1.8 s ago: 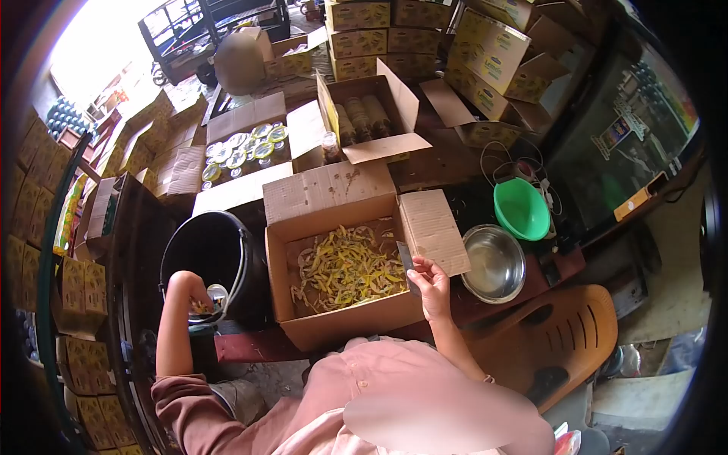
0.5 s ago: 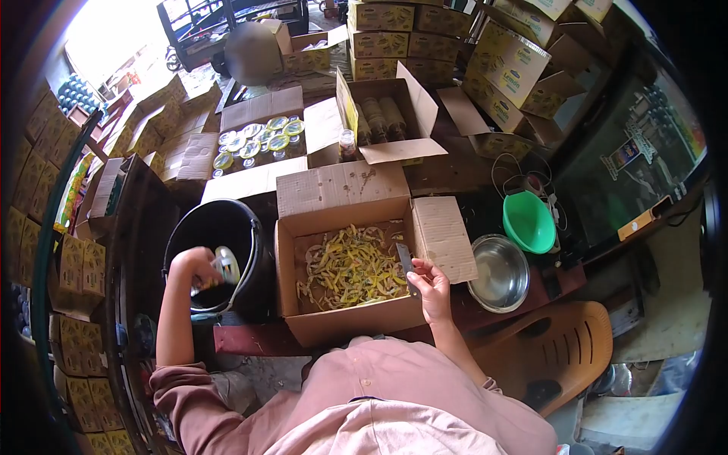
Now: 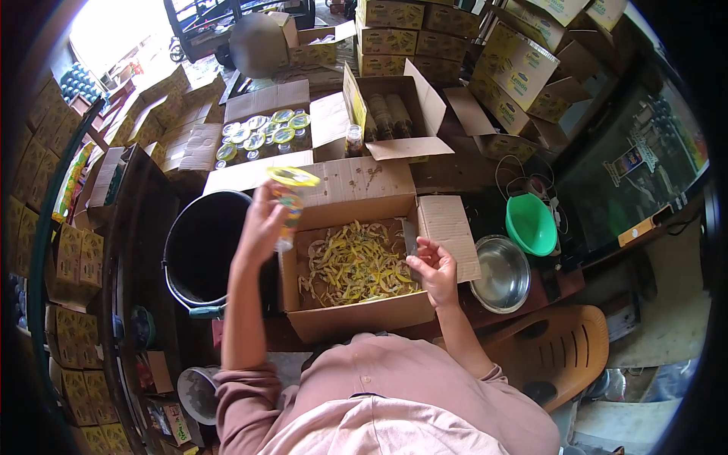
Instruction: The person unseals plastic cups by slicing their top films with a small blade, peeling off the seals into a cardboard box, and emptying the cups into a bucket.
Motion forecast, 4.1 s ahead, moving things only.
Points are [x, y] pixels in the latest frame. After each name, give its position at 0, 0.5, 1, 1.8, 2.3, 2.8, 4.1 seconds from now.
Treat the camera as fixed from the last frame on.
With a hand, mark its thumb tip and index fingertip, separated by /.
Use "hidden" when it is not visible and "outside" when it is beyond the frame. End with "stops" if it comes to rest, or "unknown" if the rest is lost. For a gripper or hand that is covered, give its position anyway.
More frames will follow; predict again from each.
clear plastic cup with yellow rim: [289, 202] [358, 241] [352, 242] [357, 246] [360, 251] [361, 253] [359, 241]
small metal blade: [409, 238] [382, 233] [374, 230] [376, 233] [382, 236] stops
left hand: [286, 208]/[285, 183] [362, 262]/[350, 221] [362, 270]/[338, 225] [363, 273]/[345, 230] [362, 284]/[356, 233] [363, 288]/[360, 235] [372, 263]/[353, 224]
right hand: [409, 258]/[416, 240] [414, 241]/[404, 229] [396, 240]/[387, 231] [389, 240]/[380, 211] [391, 241]/[381, 214] [397, 244]/[386, 218] [399, 238]/[386, 209]

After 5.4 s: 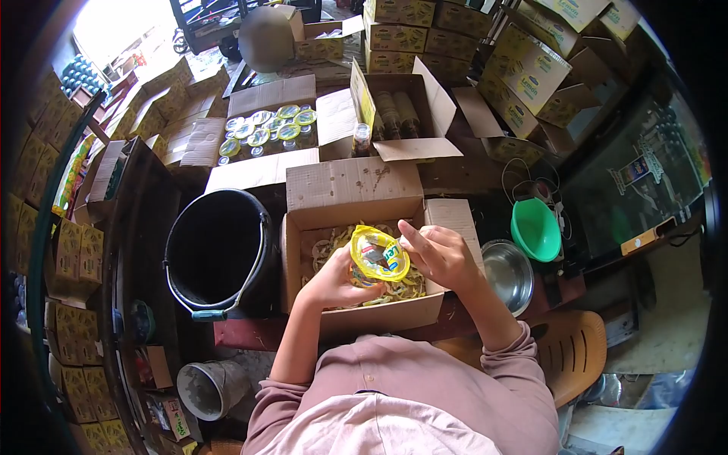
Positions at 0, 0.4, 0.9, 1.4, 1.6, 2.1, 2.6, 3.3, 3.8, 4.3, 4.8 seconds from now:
clear plastic cup with yellow rim: [375, 257] [374, 264] [370, 269] [380, 238] [373, 238] [374, 240] [376, 252] [369, 271] [375, 266] [364, 269] [356, 240]
small metal blade: [398, 247] [391, 245] [389, 243] [398, 224] [394, 225] [391, 230] [392, 234] [386, 240] [391, 219] [403, 216] [384, 226]
left hand: [382, 289]/[383, 253] [377, 299]/[386, 267] [361, 299]/[388, 290] [367, 257]/[369, 217] [389, 261]/[369, 218] [380, 263]/[374, 229] [383, 281]/[392, 248] [350, 293]/[387, 290] [342, 276]/[391, 283] [332, 275]/[382, 281] [359, 273]/[352, 234]
right hand: [405, 248]/[401, 222] [402, 251]/[394, 221] [395, 249]/[389, 224] [411, 229]/[403, 204] [402, 228]/[393, 201] [404, 236]/[396, 207] [401, 239]/[394, 208] [391, 248]/[385, 227] [391, 244]/[383, 230] [413, 214]/[408, 210] [432, 240]/[409, 211]

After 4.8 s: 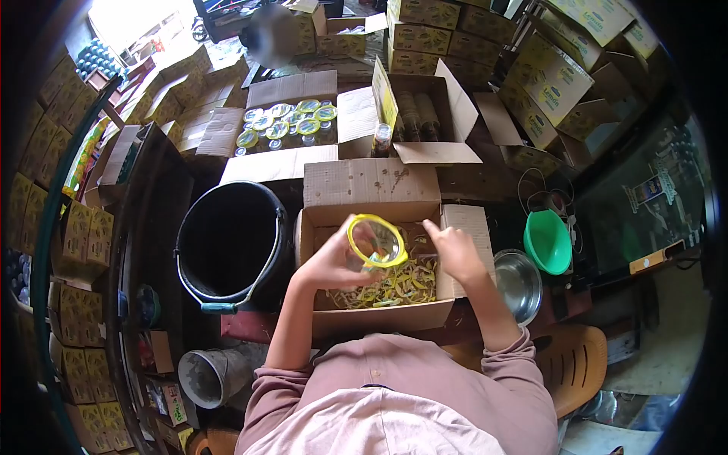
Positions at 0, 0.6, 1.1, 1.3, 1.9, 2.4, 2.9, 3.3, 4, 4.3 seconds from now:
clear plastic cup with yellow rim: [374, 243] [368, 241] [353, 224] [363, 227] [368, 234] [378, 239] [390, 261] [373, 248] [383, 257] [381, 258]
small metal blade: [404, 232] [383, 240] [432, 232] [424, 233] [414, 235] [412, 226] [405, 222] [419, 242] [421, 236] [414, 237]
left hand: [376, 277]/[371, 237] [367, 254]/[369, 218] [364, 248]/[339, 201] [378, 251]/[345, 206] [388, 259]/[359, 212] [394, 263]/[372, 217] [397, 290]/[390, 234] [395, 280]/[373, 222] [396, 287]/[381, 235] [391, 288]/[380, 235]
right hand: [448, 247]/[427, 216] [401, 252]/[392, 244] [441, 239]/[440, 233] [423, 245]/[431, 239] [414, 247]/[421, 239] [412, 238]/[416, 228] [409, 241]/[414, 231] [416, 257]/[424, 251] stops

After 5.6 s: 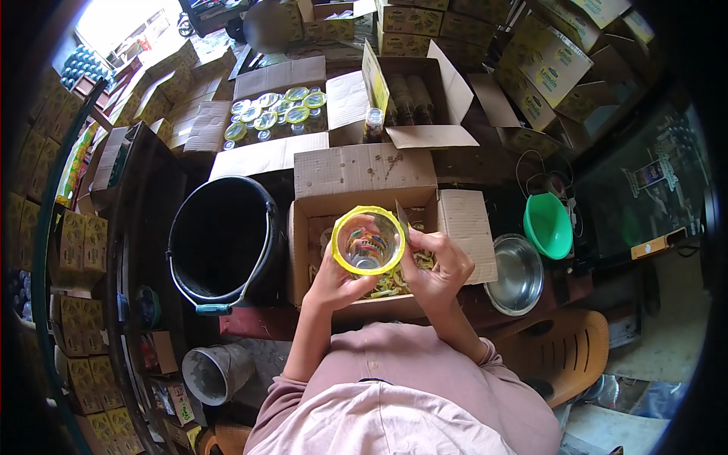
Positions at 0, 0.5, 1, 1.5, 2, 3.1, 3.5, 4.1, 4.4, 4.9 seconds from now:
clear plastic cup with yellow rim: [367, 242] [377, 254] [364, 251] [371, 261] [374, 265] [370, 251] [374, 256] [377, 259] [368, 250] [369, 246]
small metal blade: [403, 220] [410, 225] [407, 236] [407, 233] [408, 232] [412, 241] [411, 242] [413, 234] [413, 244] [412, 249]
left hand: [380, 271]/[367, 222] [385, 284]/[383, 233] [374, 283]/[369, 225] [380, 295]/[379, 234] [376, 299]/[381, 241] [386, 287]/[371, 233] [383, 289]/[369, 237] [381, 290]/[376, 237] [379, 284]/[363, 228] [382, 279]/[362, 227]
right hand: [404, 241]/[410, 233] [410, 245]/[417, 236] [405, 256]/[414, 251] [406, 256]/[413, 247] [407, 255]/[415, 248] [412, 262]/[420, 259] [414, 259]/[420, 255] [414, 253]/[420, 247] [413, 264]/[421, 260] [408, 267]/[418, 267]

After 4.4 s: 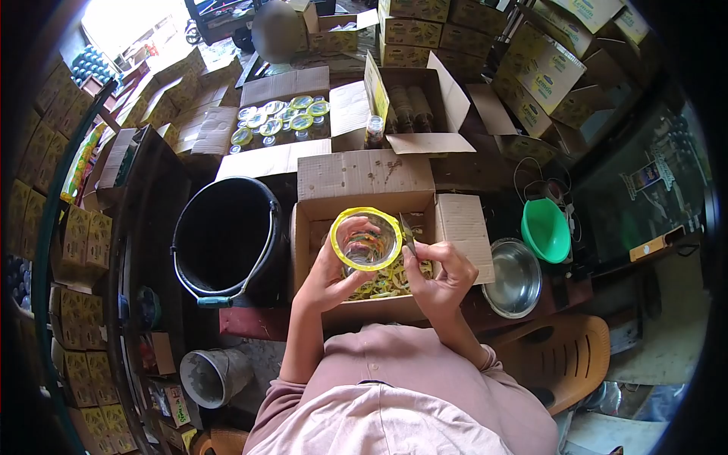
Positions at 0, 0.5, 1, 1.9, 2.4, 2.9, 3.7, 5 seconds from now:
clear plastic cup with yellow rim: [365, 240] [367, 237] [370, 239] [373, 249] [373, 254] [371, 253] [378, 240] [383, 254]
left hand: [376, 273]/[361, 219] [378, 269]/[360, 219] [380, 268]/[362, 223] [376, 278]/[368, 228] [389, 283]/[377, 240] [385, 282]/[377, 242] [391, 270]/[372, 220] [390, 283]/[381, 232]

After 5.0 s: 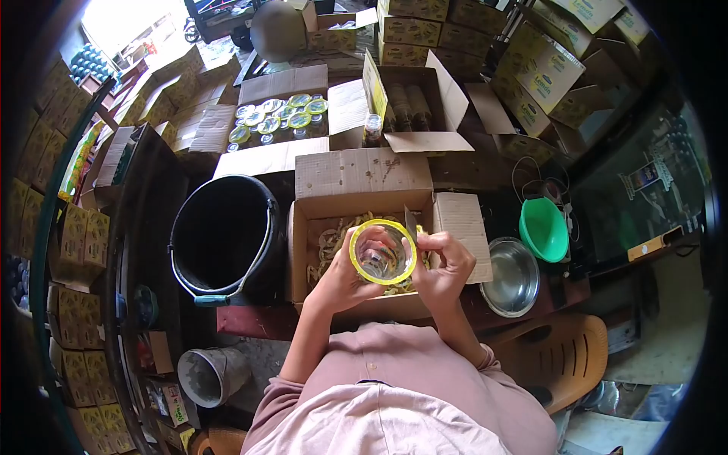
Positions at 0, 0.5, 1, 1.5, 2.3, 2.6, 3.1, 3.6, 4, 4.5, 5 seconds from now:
clear plastic cup with yellow rim: [381, 253] [367, 238] [379, 249] [378, 244] [378, 242] [374, 240] [383, 249] [373, 246] [377, 249] [370, 244] [362, 230]
left hand: [388, 281]/[379, 230] [383, 271]/[367, 220] [389, 281]/[378, 227] [384, 277]/[368, 224] [377, 273]/[375, 221] [372, 271]/[366, 218] [378, 280]/[378, 227] [389, 278]/[372, 223] [389, 283]/[379, 229] [385, 278]/[369, 223] [365, 255]/[355, 212]
right hand: [409, 244]/[418, 242] [404, 256]/[414, 257] [409, 244]/[420, 243] [416, 247]/[420, 247] [414, 241]/[419, 239] [415, 250]/[420, 253] [411, 245]/[416, 242] [409, 255]/[419, 255] [408, 255]/[416, 253] [411, 250]/[419, 250] [413, 243]/[420, 244]

